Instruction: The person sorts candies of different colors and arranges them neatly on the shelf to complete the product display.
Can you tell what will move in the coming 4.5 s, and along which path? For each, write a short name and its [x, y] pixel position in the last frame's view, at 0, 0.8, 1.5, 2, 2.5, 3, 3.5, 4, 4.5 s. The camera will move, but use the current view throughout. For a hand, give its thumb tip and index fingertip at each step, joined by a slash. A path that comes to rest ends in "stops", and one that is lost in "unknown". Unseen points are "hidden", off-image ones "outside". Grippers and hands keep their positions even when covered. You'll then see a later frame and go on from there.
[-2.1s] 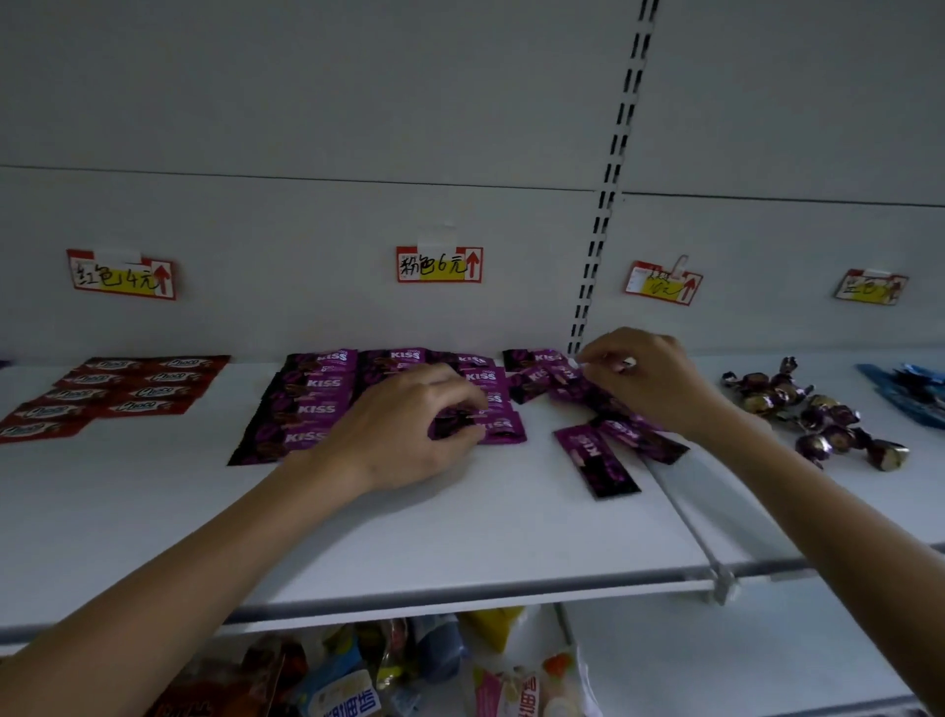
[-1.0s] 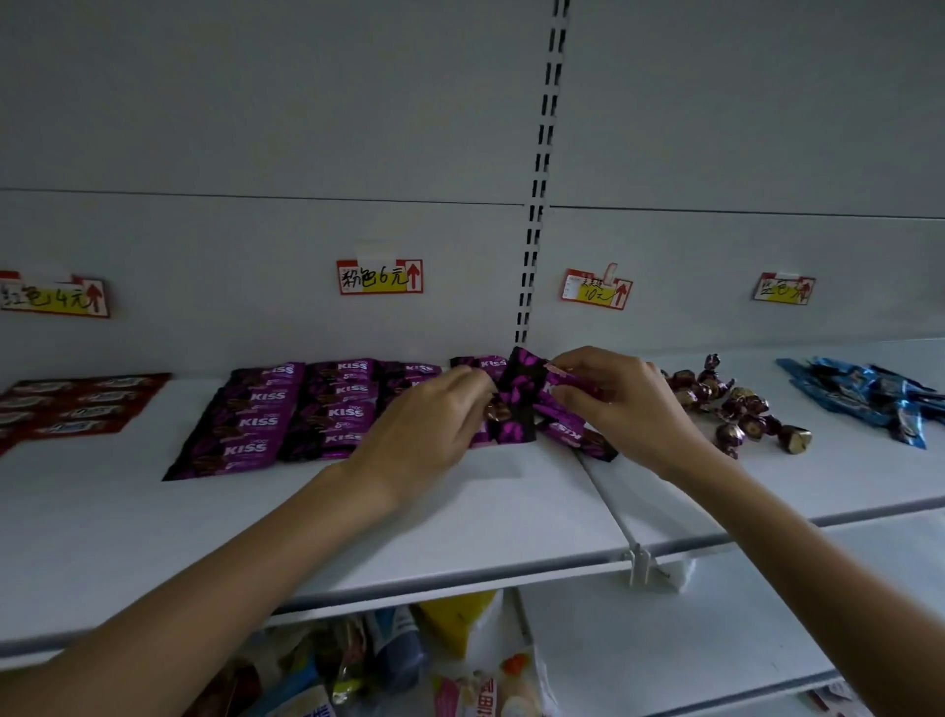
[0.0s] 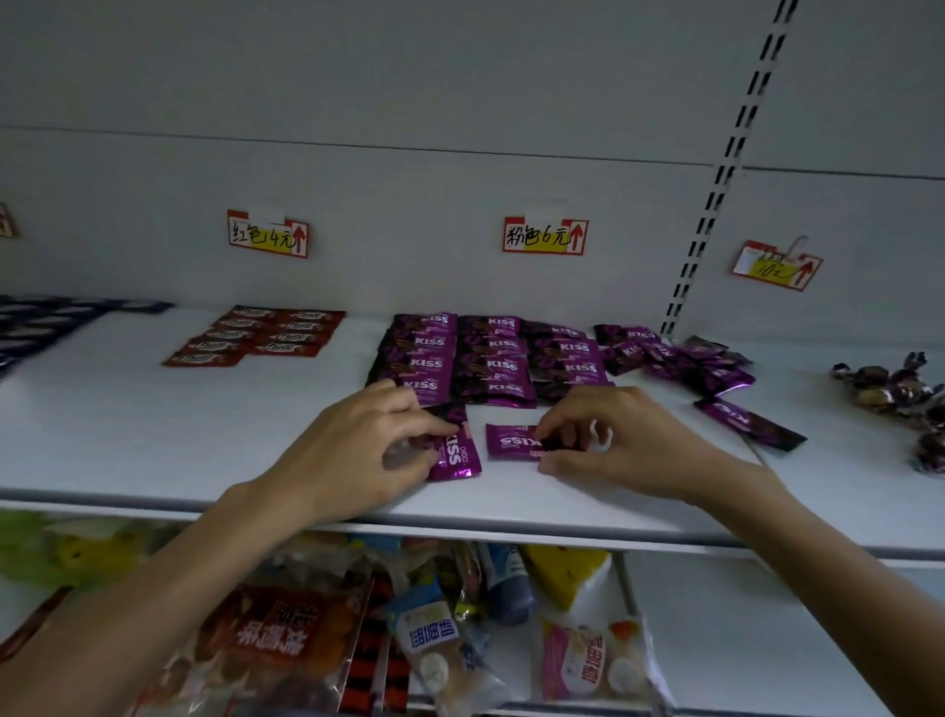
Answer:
purple KISS candy packet: [450, 442] [413, 428] [399, 442] [400, 439] [412, 424] [406, 413] [424, 407] stops
purple KISS candy packet: [529, 442] [520, 434] [499, 440] [499, 448] [500, 430] [492, 419] [499, 417] stops
purple KISS candy packet: hidden hidden hidden hidden hidden hidden hidden [670, 362] [673, 338]
purple KISS candy packet: hidden hidden hidden hidden hidden hidden hidden [721, 390] [703, 382]
left hand: [448, 450]/[462, 426] [417, 401]/[407, 426] [417, 456]/[418, 446] [416, 437]/[428, 411] [431, 427]/[425, 405] [432, 422]/[418, 403] [496, 385]/[492, 366] [679, 380]/[695, 340] [665, 313]/[671, 311]
right hand: [537, 454]/[529, 436] [532, 399]/[516, 400] [525, 424]/[508, 421] [482, 447]/[491, 429] [501, 453]/[497, 429] [495, 425]/[489, 420] [569, 372]/[558, 364] [709, 394]/[692, 369] [699, 393]/[694, 357]

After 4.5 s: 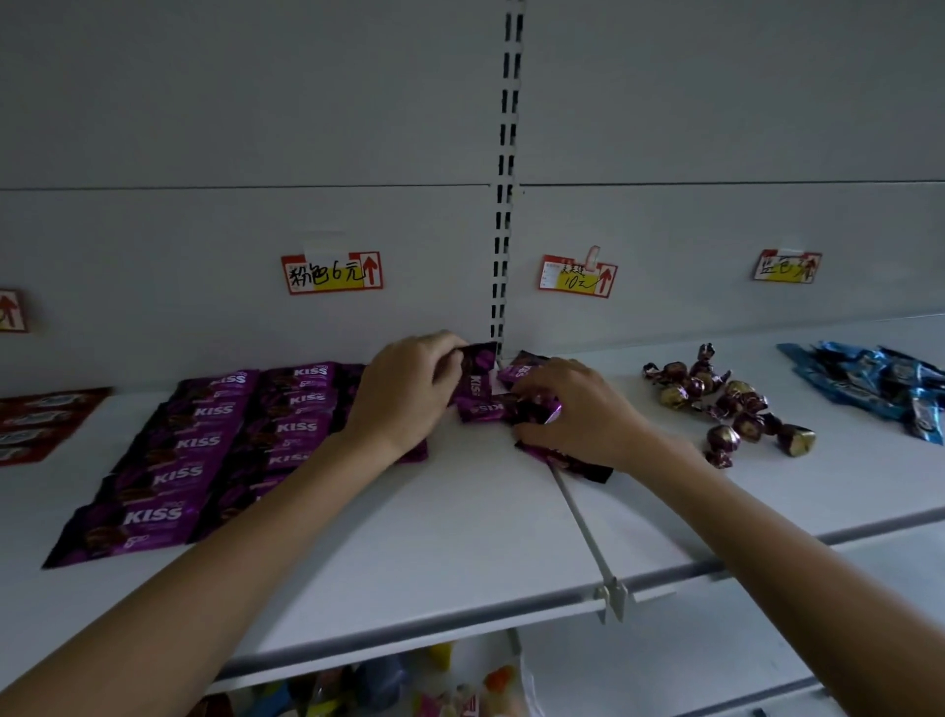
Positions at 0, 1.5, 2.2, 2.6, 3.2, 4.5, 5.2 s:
purple KISS candy packet: [472, 370] [359, 558] [191, 633] [130, 625] [136, 591] outside outside
purple KISS candy packet: [517, 408] [446, 441] [375, 523] [404, 520] [408, 476] [392, 469] [399, 469]
left hand: [458, 345]/[468, 341] [378, 573]/[385, 497] [210, 625]/[223, 603] [177, 575]/[173, 566] [185, 536]/[191, 491] outside/[98, 573] [3, 663]/[52, 651]
right hand: [512, 422]/[508, 382] [479, 431]/[453, 407] [445, 468]/[393, 500] [375, 511]/[354, 483] [405, 481]/[402, 463] [379, 483]/[376, 490] [372, 492]/[371, 490]

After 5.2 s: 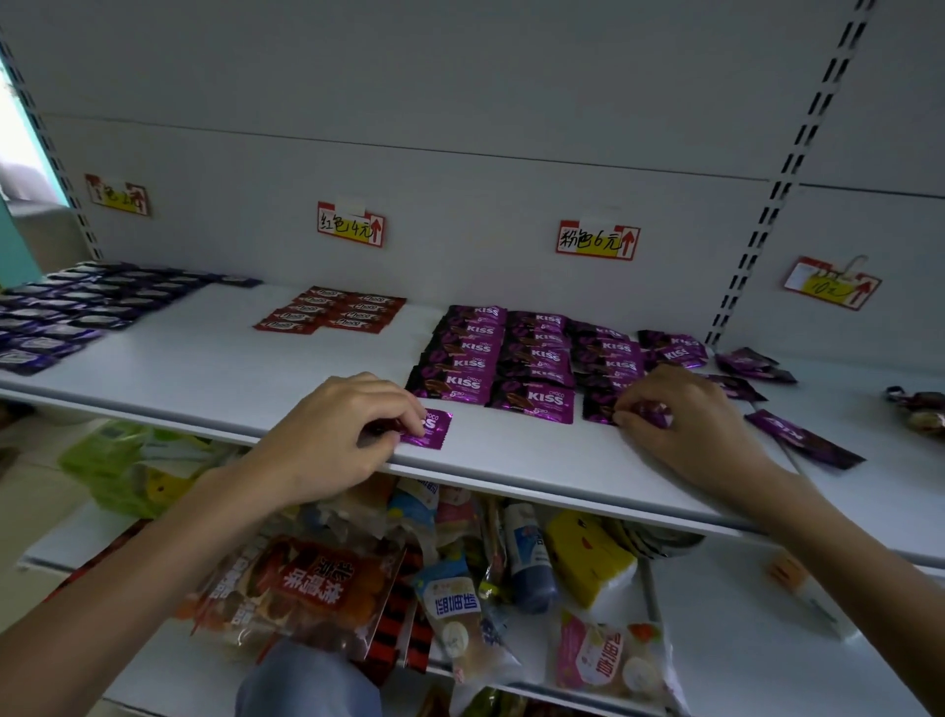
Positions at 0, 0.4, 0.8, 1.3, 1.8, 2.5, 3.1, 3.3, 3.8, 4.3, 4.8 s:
purple KISS candy packet: [411, 426] [441, 408] [442, 403] [473, 390] [442, 398] stops
purple KISS candy packet: [734, 389] [734, 389] [734, 389] [734, 389] [740, 388] [606, 392] [545, 424] [542, 436] [522, 430] stops
purple KISS candy packet: [803, 439] [803, 439] [803, 439] [803, 439] [801, 440] [723, 415] [704, 390] [658, 435] [623, 443] [622, 430] [633, 434]
left hand: [398, 435]/[426, 437] [454, 423]/[459, 412] [457, 404]/[466, 387] [507, 392]/[510, 375] [760, 401]/[754, 366] [615, 362]/[643, 358] [548, 417]/[576, 405] [516, 421]/[548, 435] [522, 438]/[541, 431] [543, 434]/[547, 427] [666, 381]/[674, 361]
right hand: [618, 413]/[614, 412] [582, 415]/[574, 396] [591, 412]/[575, 393] [625, 393]/[615, 370] [796, 445]/[798, 401] [738, 388]/[723, 410] [688, 398]/[676, 379] [637, 442]/[617, 423] [612, 444]/[606, 431] [607, 433]/[598, 417] [716, 384]/[698, 351]

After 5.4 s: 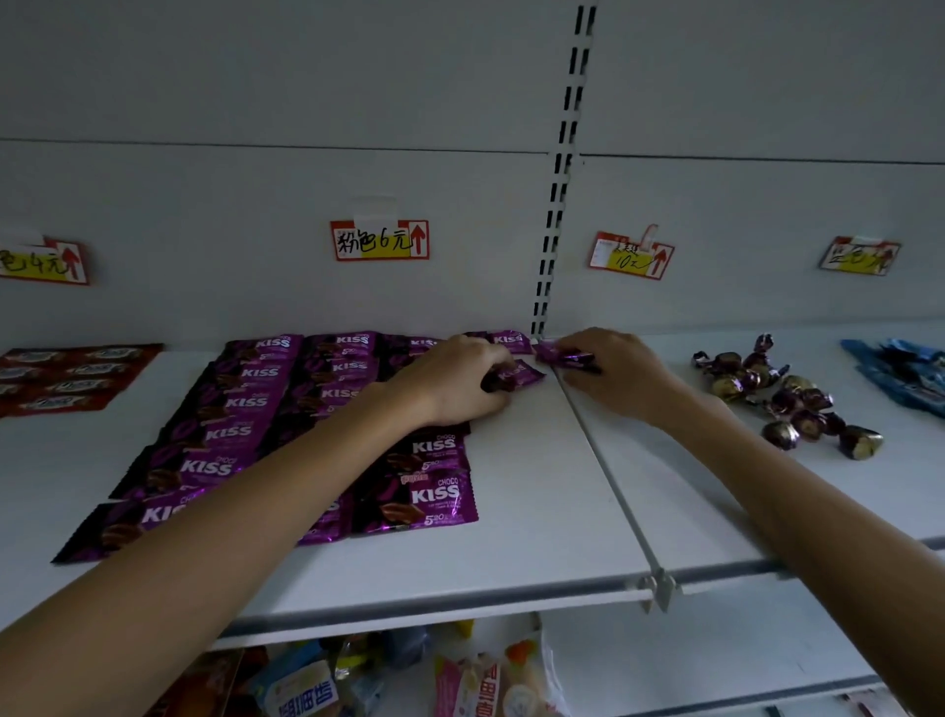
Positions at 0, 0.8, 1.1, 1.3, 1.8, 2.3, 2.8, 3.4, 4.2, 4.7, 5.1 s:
purple KISS candy packet: [511, 375] [212, 481] [68, 607] [78, 605] [110, 593] [123, 582] [137, 582] [141, 582] hidden hidden hidden
purple KISS candy packet: [563, 356] [378, 489] [277, 588] [264, 598] [259, 525] [272, 537] [267, 586] [279, 572] [287, 575] stops
purple KISS candy packet: [579, 362] [573, 387] stops
left hand: [514, 389]/[518, 357] [198, 516]/[244, 477] [32, 662]/[96, 578] [37, 652]/[99, 575] [53, 637]/[130, 574] [99, 625]/[160, 560] [148, 623]/[196, 563] [181, 613]/[224, 551] [508, 352]/[515, 332] [525, 355]/[529, 326] [523, 362]/[525, 328]
right hand: [566, 366]/[555, 337] [365, 482]/[353, 450] [257, 615]/[271, 589] [249, 632]/[253, 601] [260, 508]/[234, 468] [291, 526]/[288, 496] [259, 618]/[306, 584] [287, 570]/[317, 553] [584, 384]/[577, 344] [579, 389]/[574, 354] [577, 395]/[576, 375]

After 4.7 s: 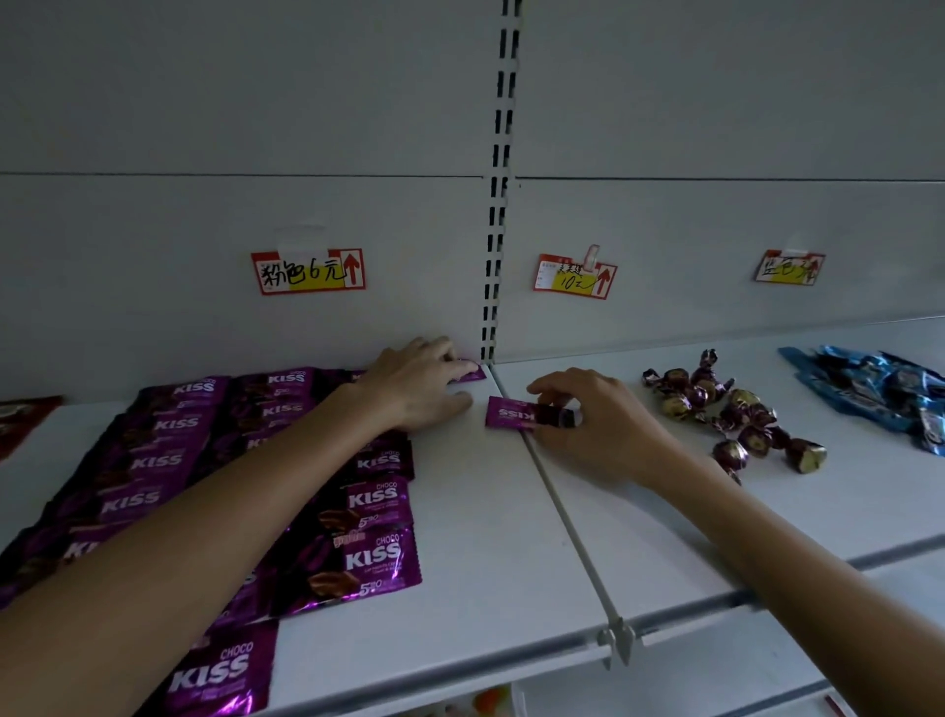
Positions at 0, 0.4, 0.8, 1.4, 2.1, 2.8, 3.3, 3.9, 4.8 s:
purple KISS candy packet: [530, 415] [530, 415] [527, 413] [515, 454] [476, 468] [434, 378] [432, 371] stops
purple KISS candy packet: [464, 373] [460, 375] [460, 384] [420, 439] [341, 643] [353, 635] [350, 649] [395, 647] [395, 647]
left hand: [474, 384]/[478, 352] [472, 392]/[474, 355] [466, 390]/[481, 363] [429, 463]/[447, 405] [358, 702]/[384, 609] [376, 659]/[398, 601] [364, 620]/[393, 559] [613, 497]/[629, 455] [684, 443]/[654, 407]
right hand: [530, 418]/[524, 380] [529, 425]/[527, 403] [529, 423]/[528, 381] [482, 429]/[505, 440] [501, 465]/[485, 459] [441, 390]/[426, 366] [443, 395]/[438, 348] [669, 445]/[664, 378] [732, 372]/[713, 351]

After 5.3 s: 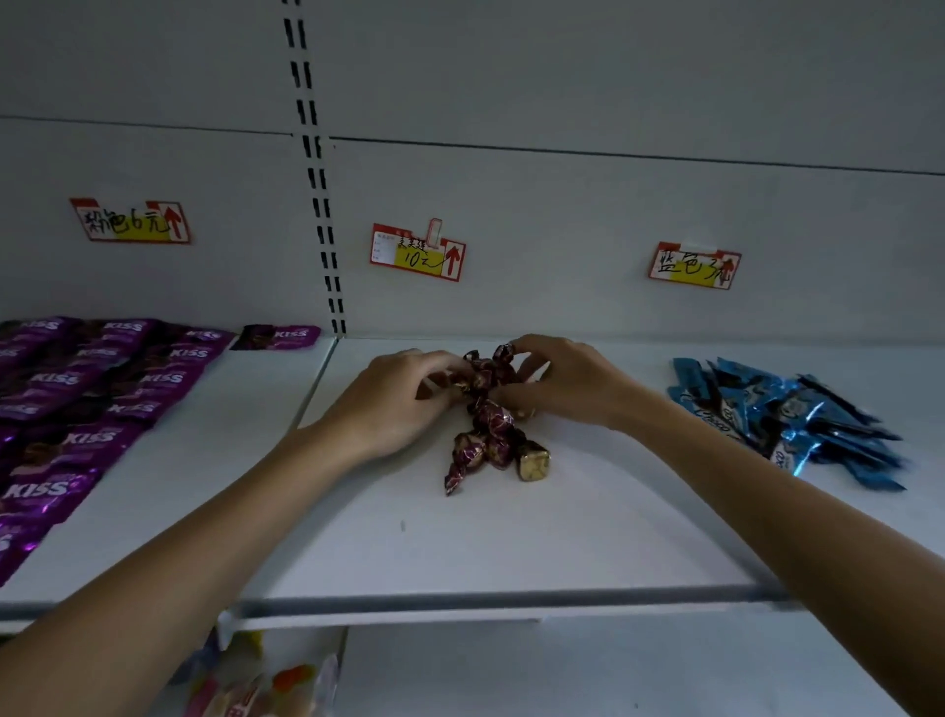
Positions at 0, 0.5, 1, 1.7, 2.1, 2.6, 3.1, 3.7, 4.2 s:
purple and gold twist-wrapped chocolate: [447, 378] [408, 370] [397, 349] [400, 336] [404, 335] [400, 330] [400, 330] [400, 330] hidden
purple and gold twist-wrapped chocolate: [490, 373] [449, 396] [446, 348] [431, 337] [430, 332] [427, 331] [427, 331] [427, 331] hidden
purple and gold twist-wrapped chocolate: hidden hidden [468, 421] [468, 421] [468, 421] [468, 421] [464, 401] [399, 365] [409, 345]
purple and gold twist-wrapped chocolate: hidden hidden [503, 398] [503, 398] [503, 398] [499, 403] [490, 380] [440, 370] [433, 345]
left hand: [459, 383]/[477, 362] [406, 384]/[413, 355] [386, 349]/[401, 331] [407, 343]/[413, 324] [407, 342]/[410, 318] [446, 429]/[463, 387] [491, 404]/[483, 399] [413, 371]/[407, 341] [411, 357]/[409, 333]
right hand: [486, 382]/[492, 350] [456, 390]/[448, 396] [444, 351]/[446, 348] [431, 349]/[444, 345] [431, 340]/[436, 330] [484, 405]/[484, 399] [481, 389]/[474, 375] [433, 381]/[437, 363] [427, 358]/[432, 344]

